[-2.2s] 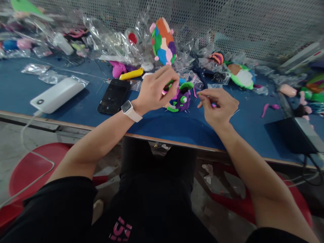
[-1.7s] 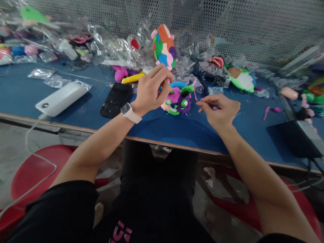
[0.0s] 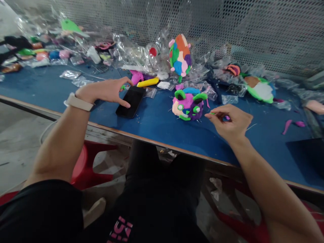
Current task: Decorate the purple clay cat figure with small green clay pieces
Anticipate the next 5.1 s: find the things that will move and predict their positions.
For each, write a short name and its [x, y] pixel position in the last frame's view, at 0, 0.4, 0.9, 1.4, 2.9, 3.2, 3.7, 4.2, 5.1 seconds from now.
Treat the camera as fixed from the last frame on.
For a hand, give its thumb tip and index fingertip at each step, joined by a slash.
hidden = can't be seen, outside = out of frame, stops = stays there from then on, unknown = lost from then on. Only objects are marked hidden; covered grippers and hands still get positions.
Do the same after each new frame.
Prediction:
green clay lump: [123, 87] [122, 87] [146, 96] [189, 97] [190, 104] [190, 104] [188, 104] [189, 105] [188, 100]
left hand: [133, 106]/[131, 84] [131, 107]/[131, 86] [153, 97]/[151, 102] [199, 87]/[205, 93] [209, 105]/[208, 100] [208, 104]/[207, 101] [208, 104]/[206, 102] [210, 104]/[206, 105] [210, 102]/[206, 99]
right hand: [204, 114]/[210, 114] [205, 113]/[210, 113] [206, 113]/[204, 111] [209, 99]/[212, 97] [209, 99]/[209, 101] [207, 100]/[207, 100] [204, 100]/[206, 99] [204, 102]/[206, 100] [207, 99]/[205, 99]

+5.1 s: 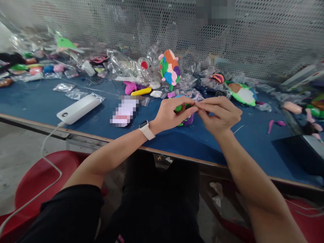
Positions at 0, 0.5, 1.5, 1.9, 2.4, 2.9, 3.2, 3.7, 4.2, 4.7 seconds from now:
green clay lump: [178, 108] [178, 108] [178, 108] [178, 108] [175, 107] [148, 135] [151, 135] [151, 136] [151, 135] [157, 114]
tiny green clay piece: hidden hidden hidden [195, 104] [194, 103] [187, 125] [185, 123] stops
left hand: [198, 109]/[194, 106] [198, 109]/[196, 106] [196, 106]/[195, 107] [198, 109]/[197, 106] [192, 100]/[189, 109] [158, 133]/[156, 137] [160, 134]/[158, 136] [161, 134]/[157, 136] [161, 133]/[157, 135] [169, 113]/[163, 118]
right hand: [195, 106]/[194, 106] [197, 105]/[194, 106] [195, 106]/[196, 106] [196, 106]/[195, 106] [194, 106]/[194, 105] [189, 127]/[188, 126] [188, 124]/[185, 124] stops

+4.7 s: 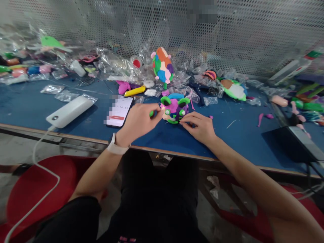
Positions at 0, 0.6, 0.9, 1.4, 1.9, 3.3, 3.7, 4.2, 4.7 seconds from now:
green clay lump: [152, 113] [153, 87] [153, 87] [153, 87] [153, 87] [160, 83] [170, 93] [176, 95] [182, 97]
left hand: [163, 112]/[158, 117] [161, 81]/[157, 89] [159, 82]/[156, 90] [160, 84]/[156, 91] [159, 83]/[157, 91] [163, 84]/[168, 78] [173, 95]/[180, 81] [177, 103]/[185, 90] [133, 106]/[121, 91]
right hand: [182, 121]/[180, 123] [182, 121]/[182, 121] [183, 120]/[183, 121] [184, 119]/[184, 120] [185, 119]/[185, 120] [187, 117]/[187, 117] [178, 96]/[173, 91] [178, 104]/[176, 102] [184, 100]/[185, 99]

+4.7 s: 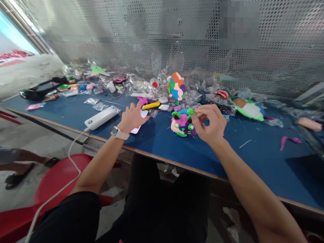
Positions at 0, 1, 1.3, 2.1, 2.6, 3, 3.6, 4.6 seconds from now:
green clay lump: [191, 112] [189, 113] [190, 112] [178, 105] [183, 107] [181, 114] stops
tiny green clay piece: hidden hidden hidden [205, 107] [191, 107] [192, 110] [192, 113] [190, 116]
left hand: [149, 116]/[141, 103] [186, 117]/[196, 107] [190, 116]/[195, 110] [184, 107]/[184, 101] [183, 108]/[189, 108] [185, 114]/[186, 114] stops
right hand: [193, 115]/[194, 114] [191, 114]/[190, 113] [193, 111]/[192, 110] [206, 105]/[204, 105] [195, 111]/[193, 108] [194, 112]/[193, 111] [191, 114]/[192, 112] [190, 115]/[190, 115]

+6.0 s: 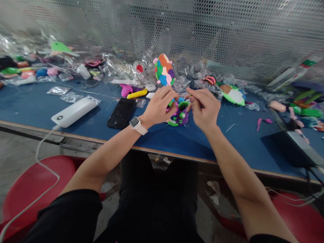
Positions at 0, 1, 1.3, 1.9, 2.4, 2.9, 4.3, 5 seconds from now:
tiny green clay piece: hidden [183, 104] [183, 102] [183, 103] [189, 93] [184, 101] hidden [183, 99]
left hand: [173, 102]/[177, 103] [182, 105]/[182, 103] [181, 103]/[182, 101] [181, 103]/[180, 104] [176, 96]/[180, 94] [178, 98]/[180, 97] [179, 105]/[184, 103] [179, 100]/[181, 98]
right hand: [191, 97]/[185, 90] [184, 103]/[184, 102] [184, 102]/[182, 104] [185, 102]/[183, 104] [191, 97]/[190, 95] [182, 103]/[183, 101] [181, 105]/[184, 104] [185, 101]/[183, 98]

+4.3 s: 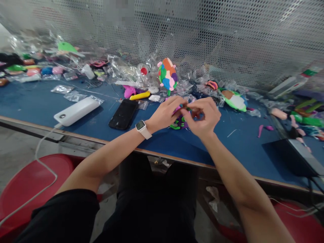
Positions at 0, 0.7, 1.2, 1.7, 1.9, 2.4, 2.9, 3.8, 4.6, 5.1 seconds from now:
right hand: [184, 109]/[187, 108] [188, 105]/[186, 101] [189, 106]/[186, 106] [190, 104]/[188, 103] [193, 104]/[188, 102] [191, 105]/[191, 107] [189, 104]/[189, 103] [186, 106]/[186, 106] [186, 107]/[186, 105] [188, 105]/[185, 102]

